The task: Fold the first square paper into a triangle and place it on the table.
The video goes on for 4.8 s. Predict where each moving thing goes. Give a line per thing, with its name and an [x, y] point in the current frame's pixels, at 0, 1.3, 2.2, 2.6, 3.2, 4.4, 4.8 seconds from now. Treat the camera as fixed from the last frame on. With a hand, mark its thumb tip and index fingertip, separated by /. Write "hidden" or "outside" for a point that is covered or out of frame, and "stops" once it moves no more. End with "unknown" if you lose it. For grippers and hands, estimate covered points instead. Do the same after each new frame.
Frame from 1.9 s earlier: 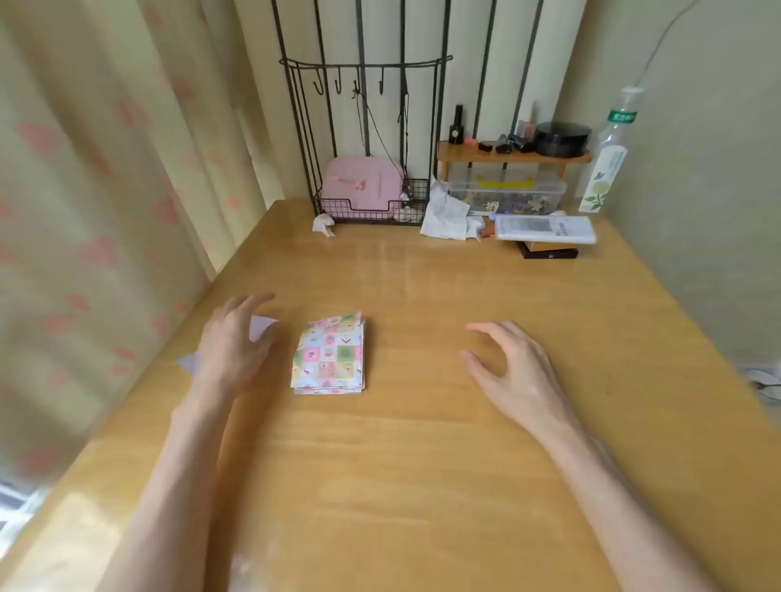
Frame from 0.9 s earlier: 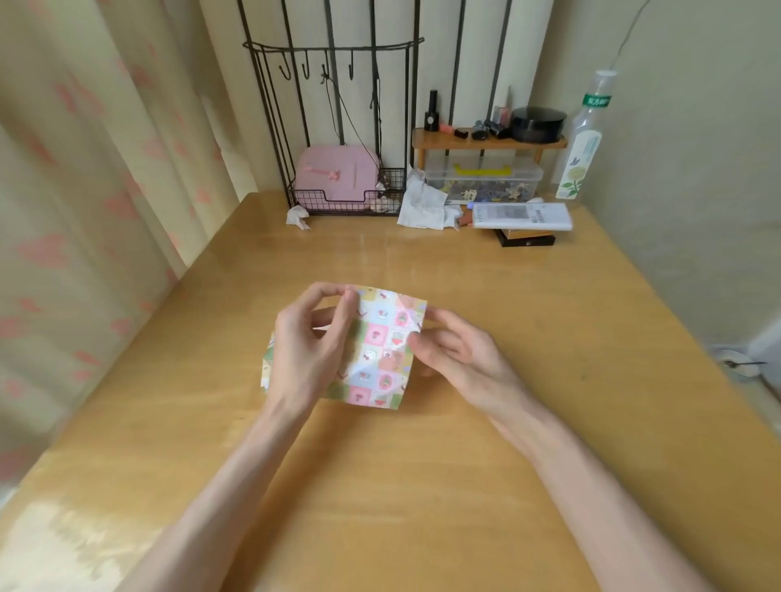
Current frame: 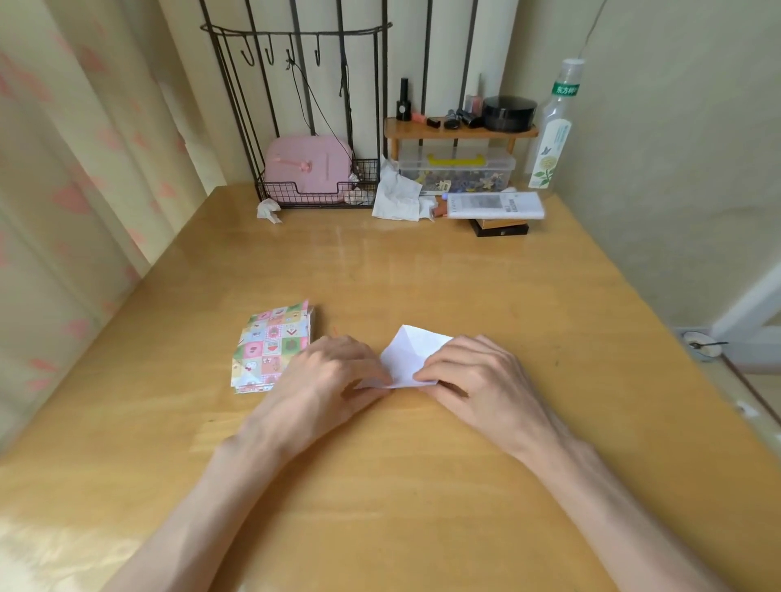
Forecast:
patterned square origami paper with white back: [409, 361] [397, 370] [388, 366] [409, 346] [414, 351] [410, 356] [418, 364]
left hand: [388, 391]/[389, 381] [375, 401]/[387, 389] [379, 400]/[375, 373] [372, 398]/[373, 359] [382, 377]/[387, 377] [379, 373]/[381, 375] [396, 380]/[382, 388]
right hand: [426, 382]/[422, 380] [451, 383]/[436, 374] [440, 388]/[437, 389] [455, 374]/[436, 375] [442, 385]/[419, 361] [427, 395]/[412, 384] [415, 371]/[422, 381]

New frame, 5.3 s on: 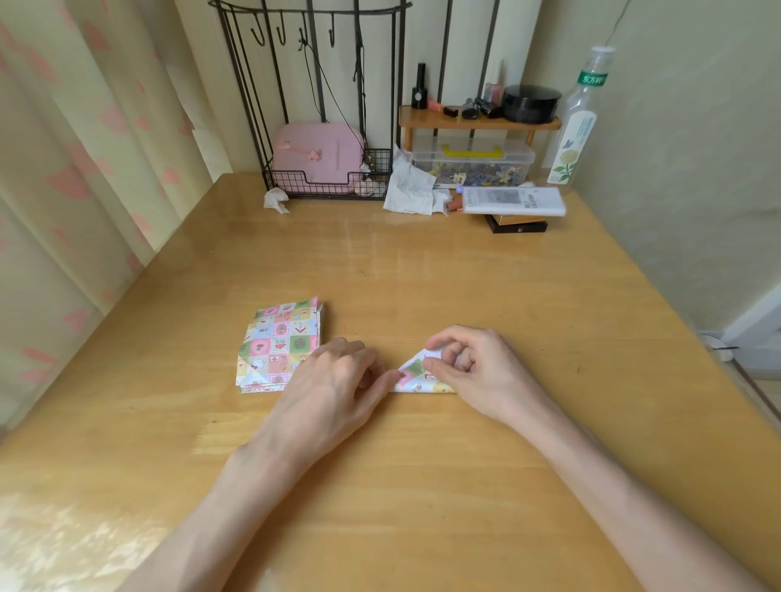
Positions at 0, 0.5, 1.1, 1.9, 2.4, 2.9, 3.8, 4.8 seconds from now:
left hand: [402, 371]/[375, 385] [398, 367]/[369, 384] [399, 372]/[364, 389] [404, 372]/[361, 390] [405, 375]/[362, 383] [367, 370]/[367, 377] [397, 374]/[371, 377] [401, 383]/[394, 372]
right hand: [427, 362]/[428, 355] [428, 357]/[428, 358] [428, 368]/[424, 365] [428, 366]/[423, 367] [429, 367]/[422, 369] [407, 374]/[422, 367] [417, 368]/[423, 371] [398, 380]/[428, 369]

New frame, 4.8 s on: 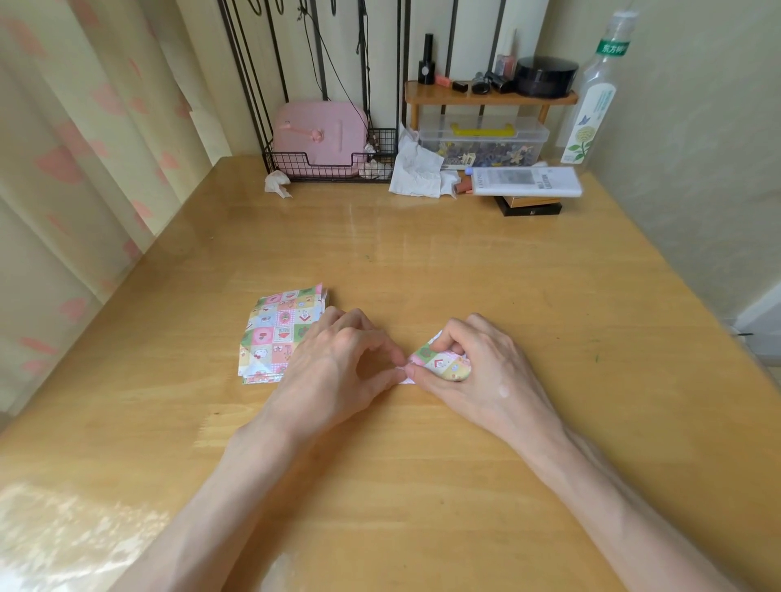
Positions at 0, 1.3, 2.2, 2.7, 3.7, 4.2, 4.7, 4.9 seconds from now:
left hand: [411, 373]/[403, 361] [344, 364]/[408, 354] [390, 368]/[406, 361] [412, 372]/[403, 361] [410, 368]/[423, 352] stops
right hand: [408, 370]/[439, 359] [381, 376]/[431, 346] [390, 375]/[428, 331] [413, 369]/[438, 321] [441, 369]/[457, 306] [450, 373]/[474, 297] [463, 376]/[477, 299] [464, 375]/[474, 299]

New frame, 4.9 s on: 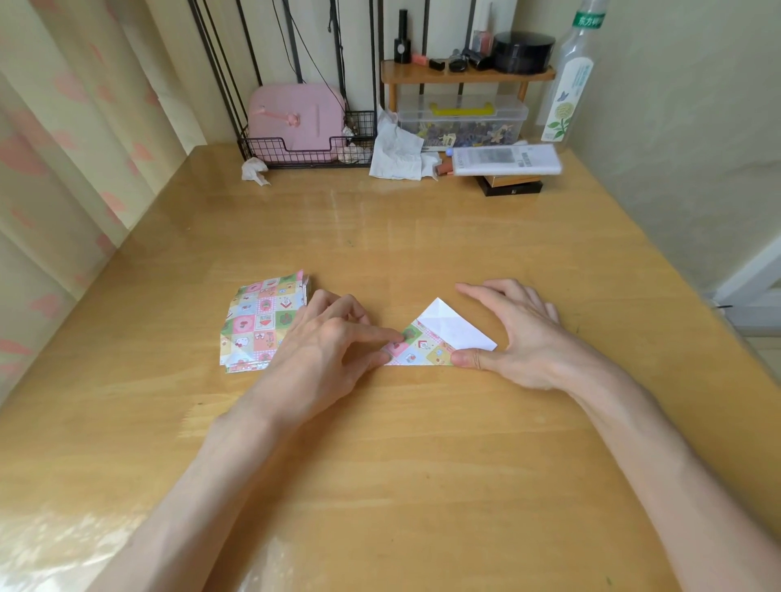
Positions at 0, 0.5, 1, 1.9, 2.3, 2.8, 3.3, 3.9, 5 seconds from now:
patterned square origami paper with white back: [434, 337] [429, 335] [420, 337] [414, 335] [418, 332] [424, 334] [431, 335] [433, 334] [414, 335]
left hand: [392, 353]/[405, 334] [399, 346]/[402, 337] [382, 358]/[381, 351] [354, 348]/[381, 352] [401, 353]/[380, 350] [401, 349]/[376, 349] [399, 354]/[379, 350] [400, 352]/[383, 347] [387, 340]/[396, 342]
right hand: [448, 354]/[456, 279] [424, 340]/[432, 313] [386, 353]/[425, 350] [382, 352]/[428, 352] [397, 353]/[431, 351] [412, 358]/[444, 348] [427, 360]/[461, 348] [442, 332]/[454, 304] [455, 362]/[434, 351]

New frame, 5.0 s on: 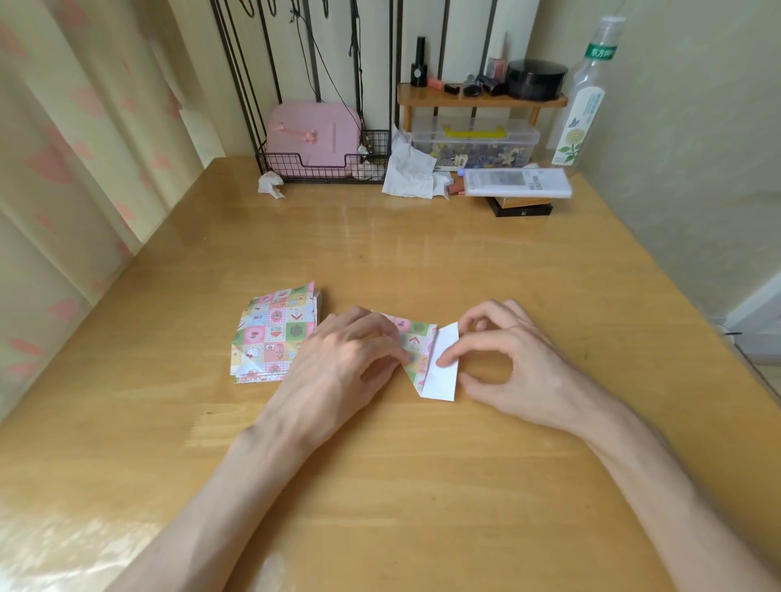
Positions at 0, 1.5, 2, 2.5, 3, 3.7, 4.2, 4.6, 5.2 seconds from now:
left hand: [396, 357]/[405, 359] [436, 387]/[420, 371] [438, 387]/[421, 369] [439, 385]/[422, 368] [437, 386]/[422, 368] [435, 392]/[422, 368] [385, 383]/[425, 366] [382, 383]/[425, 367] [446, 385]/[420, 369]
right hand: [463, 382]/[443, 371] [430, 375]/[424, 364] [429, 372]/[428, 371] [426, 372]/[428, 361] [424, 369]/[430, 357] [418, 375]/[431, 359] [401, 386]/[433, 358] [416, 370]/[431, 361] [427, 371]/[438, 367]

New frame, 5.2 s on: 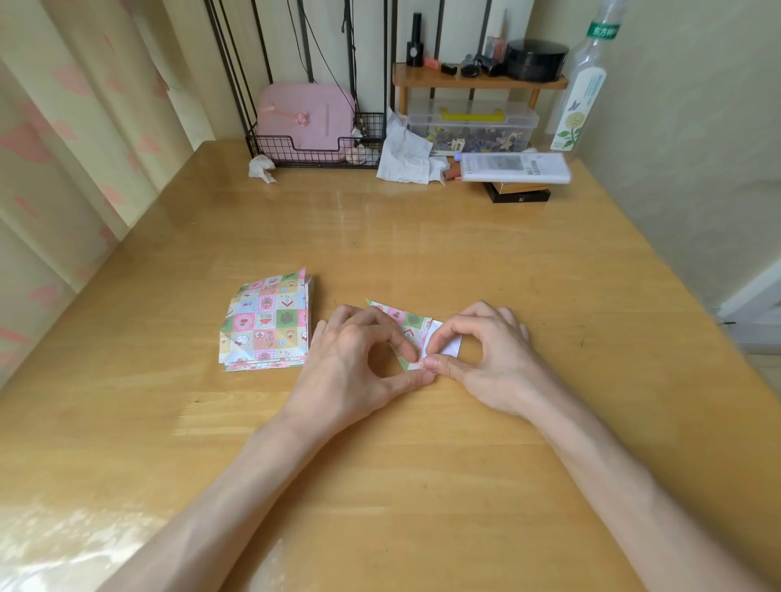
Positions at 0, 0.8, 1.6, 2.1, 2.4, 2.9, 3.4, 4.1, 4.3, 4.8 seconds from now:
patterned square origami paper with white back: [419, 338] [420, 339] [419, 340] [419, 341] [421, 341] [420, 341] [422, 339] [412, 339] [401, 330] [414, 334]
left hand: [439, 373]/[413, 357] [437, 369]/[417, 350] [433, 374]/[419, 348] [426, 379]/[423, 348] [427, 380]/[424, 348] [427, 381]/[424, 348] [425, 380]/[421, 332] [401, 340]/[398, 292] [370, 345]/[387, 282] [406, 368]/[400, 360]
right hand: [420, 359]/[432, 355] [428, 360]/[431, 339] [423, 366]/[428, 342] [419, 369]/[423, 339] [418, 372]/[422, 338] [418, 370]/[422, 337] [448, 336]/[435, 314] [430, 343]/[428, 340] [438, 379]/[431, 354] [440, 363]/[440, 366]

